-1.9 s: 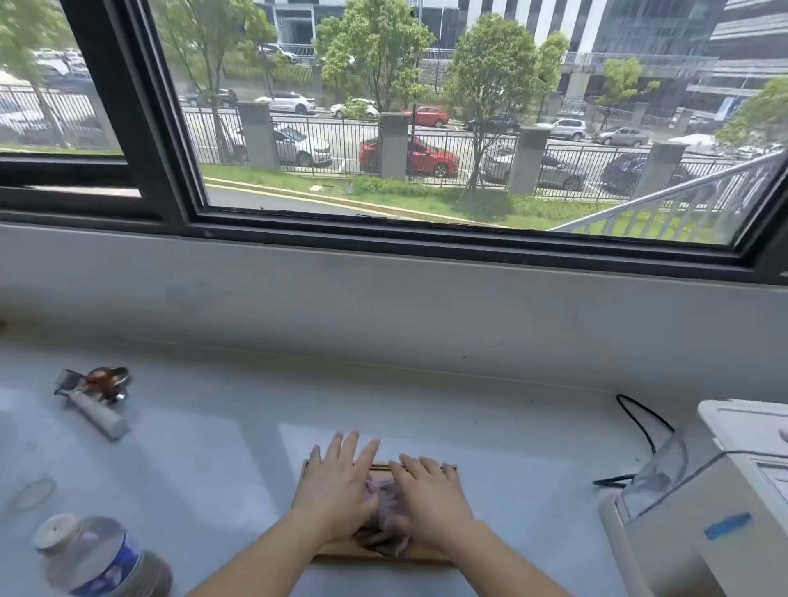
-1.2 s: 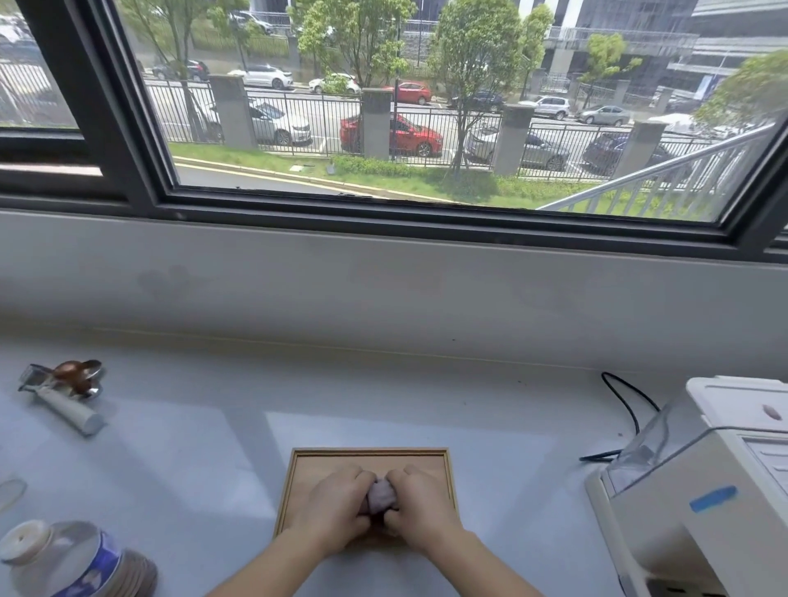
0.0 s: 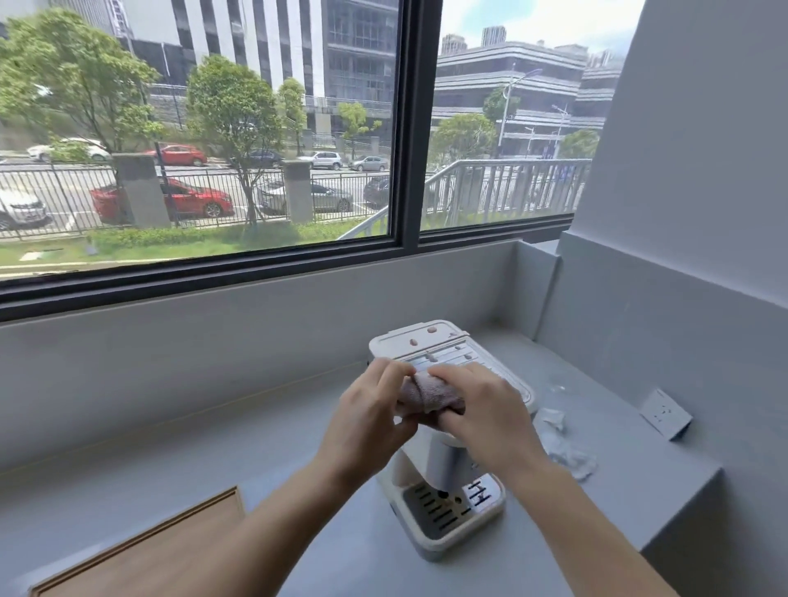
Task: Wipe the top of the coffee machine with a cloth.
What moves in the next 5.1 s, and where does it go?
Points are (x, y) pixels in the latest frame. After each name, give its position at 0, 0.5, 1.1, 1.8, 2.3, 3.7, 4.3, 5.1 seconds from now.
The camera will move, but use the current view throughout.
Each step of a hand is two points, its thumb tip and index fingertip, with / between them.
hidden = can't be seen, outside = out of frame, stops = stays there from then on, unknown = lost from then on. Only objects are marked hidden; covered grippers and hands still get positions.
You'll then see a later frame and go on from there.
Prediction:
gray-mauve cloth: (427, 393) (497, 404) (517, 388) (490, 381) (477, 359) (464, 374) (475, 384) (472, 365)
left hand: (404, 418)/(409, 382) (484, 431)/(481, 401) (475, 425)/(466, 424) (471, 427)/(466, 423) (471, 426)/(464, 423) (470, 428)/(464, 423) (467, 428)/(460, 426) (471, 429)/(456, 428)
right hand: (433, 414)/(425, 374) (519, 418)/(491, 379) (513, 396)/(520, 382) (492, 395)/(488, 384) (484, 364)/(481, 359) (470, 386)/(448, 361) (485, 398)/(460, 373) (485, 378)/(476, 370)

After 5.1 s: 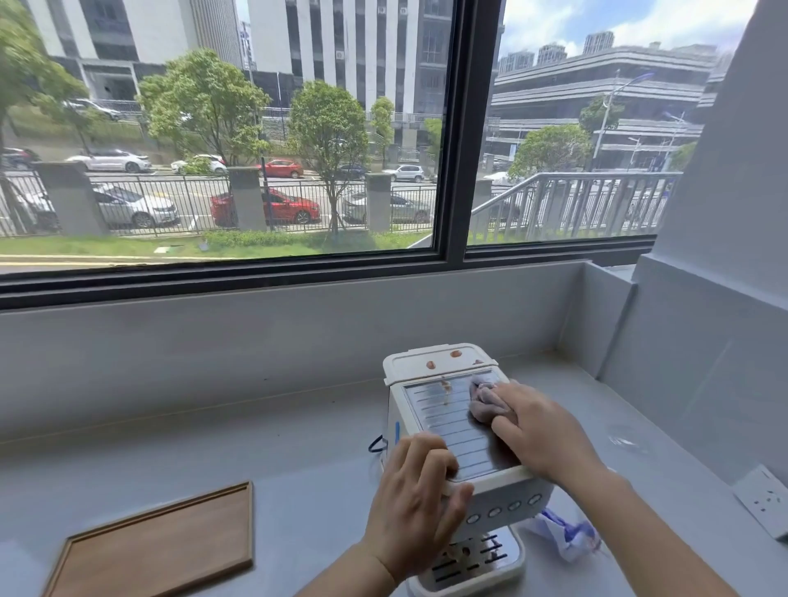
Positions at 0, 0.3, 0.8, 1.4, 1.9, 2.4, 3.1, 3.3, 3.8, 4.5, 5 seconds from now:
gray-mauve cloth: (488, 401) (454, 398) (474, 416) (451, 387) (444, 380) (424, 352) (511, 377) (499, 373) (459, 384) (456, 356) (448, 355)
left hand: (466, 478)/(450, 472) (465, 479)/(452, 473) (468, 431)/(475, 383) (446, 395)/(449, 376) (440, 390)/(431, 385) (424, 354)/(415, 362) (507, 371)/(503, 371) (493, 376)/(494, 375) (452, 392)/(454, 388) (453, 362)/(448, 358) (440, 359)/(435, 359)
right hand: (499, 419)/(492, 407) (462, 415)/(454, 400) (466, 441)/(476, 383) (470, 418)/(483, 378) (470, 419)/(484, 378) (469, 418)/(482, 377) (488, 420)/(489, 420) (489, 424)/(489, 423) (493, 425)/(497, 432) (493, 424)/(495, 428) (492, 423)/(493, 427)

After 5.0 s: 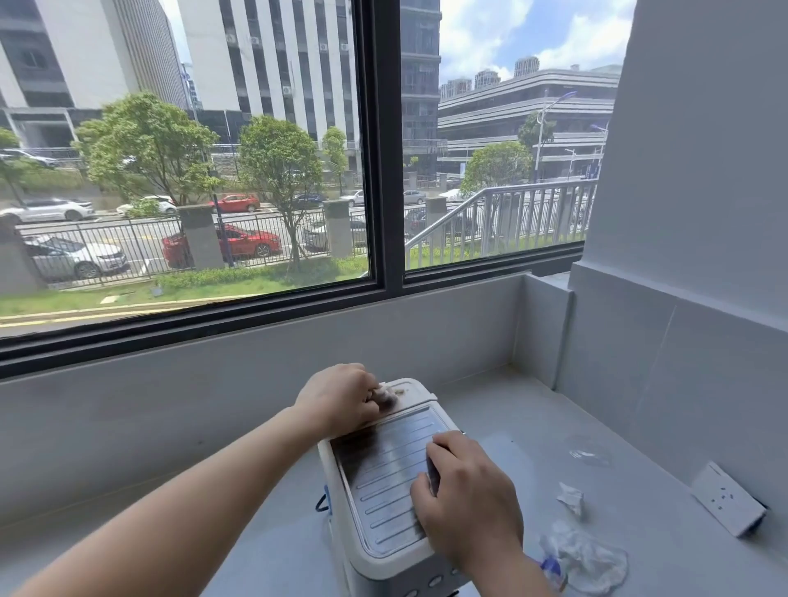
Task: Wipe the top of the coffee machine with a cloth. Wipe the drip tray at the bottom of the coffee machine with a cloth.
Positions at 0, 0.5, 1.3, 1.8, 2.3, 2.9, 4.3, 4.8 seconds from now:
gray-mauve cloth: (380, 396) (351, 412) (417, 384) (397, 382) (384, 384) (400, 397) (445, 535) outside
left hand: (372, 402)/(367, 402) (339, 424)/(339, 419) (408, 483)/(377, 418) (408, 483)/(380, 424) (407, 484)/(378, 425) (406, 483)/(378, 432) (341, 510)/(331, 451) outside
right hand: (424, 474)/(428, 477) (421, 472)/(427, 474) (409, 394)/(410, 380) (405, 397)/(393, 386) (385, 390)/(383, 390) (402, 412)/(397, 395) (453, 573)/(437, 535) outside

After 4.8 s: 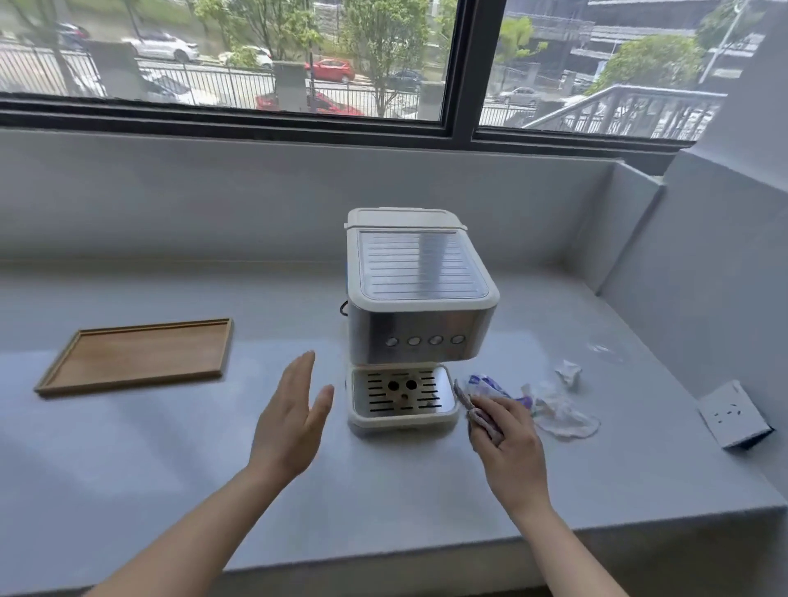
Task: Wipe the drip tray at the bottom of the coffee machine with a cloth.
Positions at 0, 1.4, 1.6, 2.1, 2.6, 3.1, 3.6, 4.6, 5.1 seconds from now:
gray-mauve cloth: (478, 415) (428, 399) (427, 382) (421, 383) (411, 386) (424, 386) (413, 381) (402, 401) (404, 388)
left hand: (327, 385)/(308, 352) (369, 418)/(344, 383) stops
right hand: (474, 425)/(470, 399) (439, 418)/(434, 415) (436, 384)/(438, 393) (416, 375)/(429, 388) (411, 399)/(406, 387) (426, 388)/(439, 402) (418, 393)/(415, 380) (414, 421)/(406, 404) (414, 402)/(408, 396)

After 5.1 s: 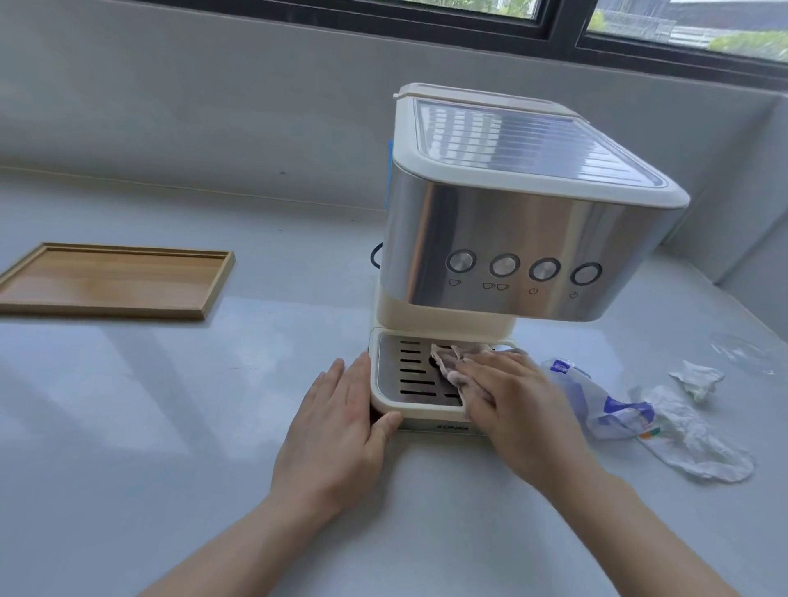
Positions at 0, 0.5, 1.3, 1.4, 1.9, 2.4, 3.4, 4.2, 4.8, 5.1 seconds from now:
gray-mauve cloth: (453, 363) (391, 369) (433, 371) (437, 366) (360, 342) (348, 415) (291, 455) (158, 412) stops
left hand: (390, 404)/(364, 345) (393, 405)/(372, 352) (463, 397)/(442, 343) (481, 389)/(461, 349) (351, 350)/(373, 333) (333, 444)/(350, 437) (266, 510)/(275, 418) (112, 444)/(135, 383) (103, 434)/(118, 360) (96, 437)/(106, 351)
right hand: (467, 386)/(458, 377) (400, 393)/(388, 373) (496, 389)/(489, 365) (495, 390)/(487, 366) (497, 392)/(489, 368) (500, 392)/(491, 367) (306, 490)/(288, 436) (163, 439)/(155, 395) (138, 448)/(166, 367) (156, 426)/(189, 351)

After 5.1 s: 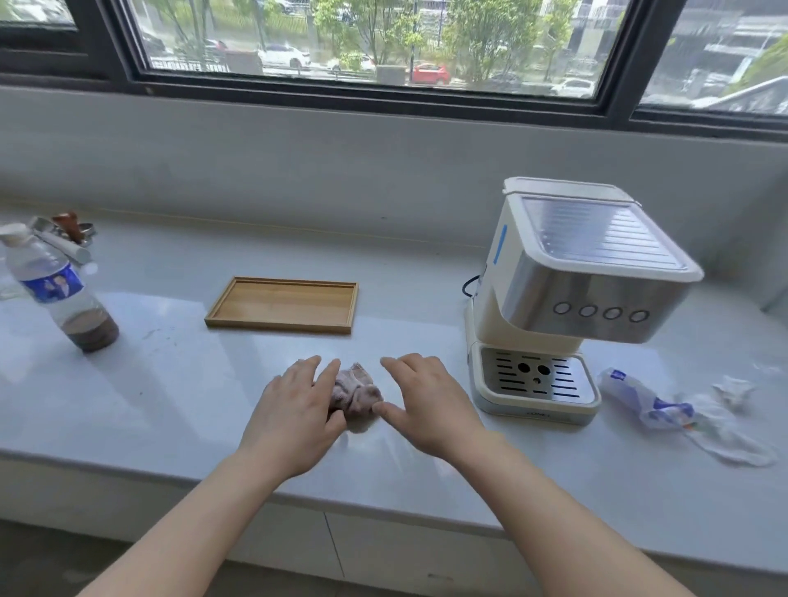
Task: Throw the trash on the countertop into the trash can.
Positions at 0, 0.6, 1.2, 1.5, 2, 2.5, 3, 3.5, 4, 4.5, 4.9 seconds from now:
purple and white plastic wrapper: (646, 401) (646, 401) (646, 401) (646, 401) (663, 403) (664, 417) (689, 459) (689, 548) outside outside outside
large crumpled white wipe: (729, 433) (729, 433) (729, 433) (729, 433) (711, 422) (721, 438) (767, 469) (774, 544) outside outside outside
left hand: (340, 403)/(334, 354) (552, 444)/(535, 371) (693, 447)/(689, 403) (703, 432)/(701, 398) (707, 422)/(689, 409) (677, 416)/(672, 420) (709, 472)/(709, 481) (721, 571)/(713, 579) outside outside outside
right hand: (376, 398)/(383, 356) (597, 447)/(601, 395) (757, 448)/(753, 417) (762, 442)/(763, 413) (728, 454)/(714, 422) (759, 448)/(733, 440) outside outside outside outside outside

